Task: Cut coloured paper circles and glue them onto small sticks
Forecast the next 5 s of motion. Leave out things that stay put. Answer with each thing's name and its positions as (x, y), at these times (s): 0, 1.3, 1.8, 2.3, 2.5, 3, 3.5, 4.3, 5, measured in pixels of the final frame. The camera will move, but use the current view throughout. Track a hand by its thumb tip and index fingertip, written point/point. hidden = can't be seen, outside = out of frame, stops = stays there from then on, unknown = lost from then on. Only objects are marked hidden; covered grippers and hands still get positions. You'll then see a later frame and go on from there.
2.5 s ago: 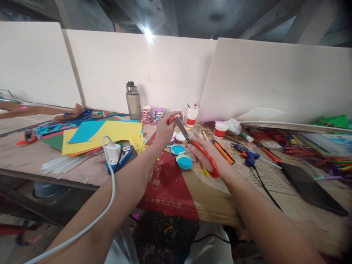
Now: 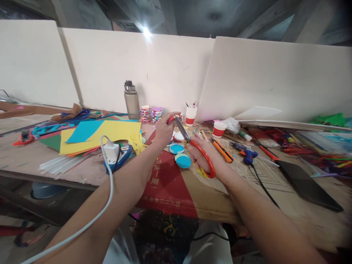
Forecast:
red and yellow handled scissors: (190, 142) (199, 135) (200, 135) (200, 137) (199, 137) (199, 139) (198, 139) stops
purple paper circle: (172, 119) (174, 126) (173, 126) (174, 128) (175, 129) (173, 128) stops
left hand: (178, 120)/(181, 115) (176, 118)/(176, 118) (176, 120)/(174, 120) (179, 122)/(178, 123) (180, 124)/(179, 124) (177, 122)/(177, 123) stops
right hand: (186, 148)/(191, 153) (204, 139)/(197, 127) (204, 140)/(199, 128) (204, 140)/(199, 132) (203, 141)/(197, 132) (204, 142)/(198, 132) (201, 141)/(197, 135) stops

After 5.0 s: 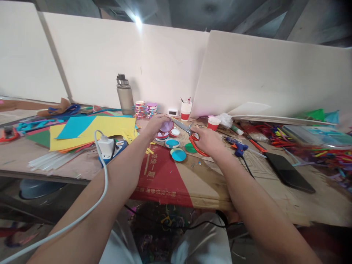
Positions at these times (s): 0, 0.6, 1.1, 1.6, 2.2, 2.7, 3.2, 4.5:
red and yellow handled scissors: (191, 135) (190, 135) (190, 137) (193, 131) (193, 126) (208, 121) (201, 124) (188, 136)
purple paper circle: (167, 125) (167, 126) (167, 127) (175, 123) (181, 127) (189, 138) (185, 128) (168, 117)
left hand: (171, 120)/(171, 121) (171, 122)/(171, 121) (171, 122)/(170, 124) (178, 121)/(177, 119) (183, 121)/(179, 123) (189, 142)/(186, 135) (189, 130)/(183, 125) (166, 109)/(173, 107)
right hand: (195, 137)/(191, 130) (193, 139)/(190, 132) (193, 141)/(190, 133) (194, 136)/(189, 125) (184, 129)/(190, 120) (194, 124)/(201, 121) (188, 129)/(196, 118) (179, 139)/(187, 147)

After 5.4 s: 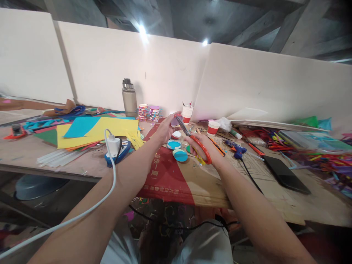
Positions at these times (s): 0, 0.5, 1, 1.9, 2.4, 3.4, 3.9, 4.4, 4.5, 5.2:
left hand: (175, 114)/(181, 112) (176, 114)/(182, 112) (174, 114)/(180, 113) (175, 115)/(181, 114) (175, 115)/(181, 114) (175, 115)/(181, 114) (175, 115)/(180, 114) (169, 111)/(171, 118) (172, 112)/(172, 119) (176, 123)/(174, 121)
right hand: (182, 138)/(189, 146) (182, 138)/(189, 146) (179, 141)/(188, 146) (186, 136)/(190, 146) (186, 136)/(188, 145) (185, 137)/(191, 146) (186, 136)/(190, 146) (185, 137)/(188, 146) (188, 136)/(189, 140) (196, 140)/(193, 132)

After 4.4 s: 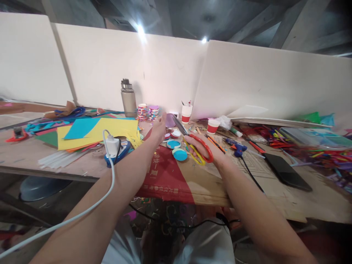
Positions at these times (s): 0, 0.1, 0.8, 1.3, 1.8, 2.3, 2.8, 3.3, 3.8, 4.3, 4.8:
purple paper circle: (171, 120) (171, 121) (170, 125) (167, 126) (167, 126) (169, 126) (170, 126) (170, 126) (171, 126) (169, 128) (169, 128)
left hand: (168, 110)/(170, 118) (170, 112)/(171, 118) (175, 123)/(173, 120) (173, 124)/(172, 123) (172, 123)/(171, 122) (175, 124)/(174, 123) (175, 123)/(173, 123) (175, 123)/(173, 122) (177, 123)/(175, 123) (174, 124)/(174, 123) (174, 125)/(173, 125)
right hand: (184, 136)/(188, 145) (187, 135)/(188, 139) (196, 139)/(192, 131) (194, 140)/(191, 132) (193, 139)/(191, 132) (195, 140)/(191, 132) (195, 139)/(192, 132) (195, 139)/(192, 133) (194, 138)/(191, 131) (195, 140)/(192, 133) (196, 141)/(192, 133)

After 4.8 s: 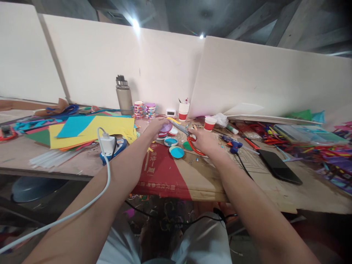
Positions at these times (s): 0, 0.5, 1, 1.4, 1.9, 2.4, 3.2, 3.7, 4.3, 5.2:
red and yellow handled scissors: (189, 135) (188, 135) (188, 136) (188, 136) (189, 136) (191, 134) (197, 136) (197, 136) (194, 131) (191, 129)
purple paper circle: (166, 126) (165, 127) (165, 127) (165, 127) (166, 127) (167, 126) (170, 125) (179, 130) (177, 131) (171, 122)
left hand: (170, 123)/(170, 123) (170, 123)/(169, 123) (169, 123)/(170, 122) (170, 123)/(170, 123) (170, 124)/(169, 123) (172, 121)/(171, 121) (174, 119)/(171, 120) (183, 125)/(181, 125) (183, 125)/(181, 126) (171, 120)/(169, 120)
right hand: (193, 138)/(189, 131) (191, 139)/(188, 132) (191, 139)/(187, 132) (193, 140)/(188, 132) (196, 141)/(189, 132) (193, 138)/(190, 130) (196, 137)/(198, 136) (199, 139)/(198, 133) (193, 133)/(193, 127) (186, 132)/(188, 126)

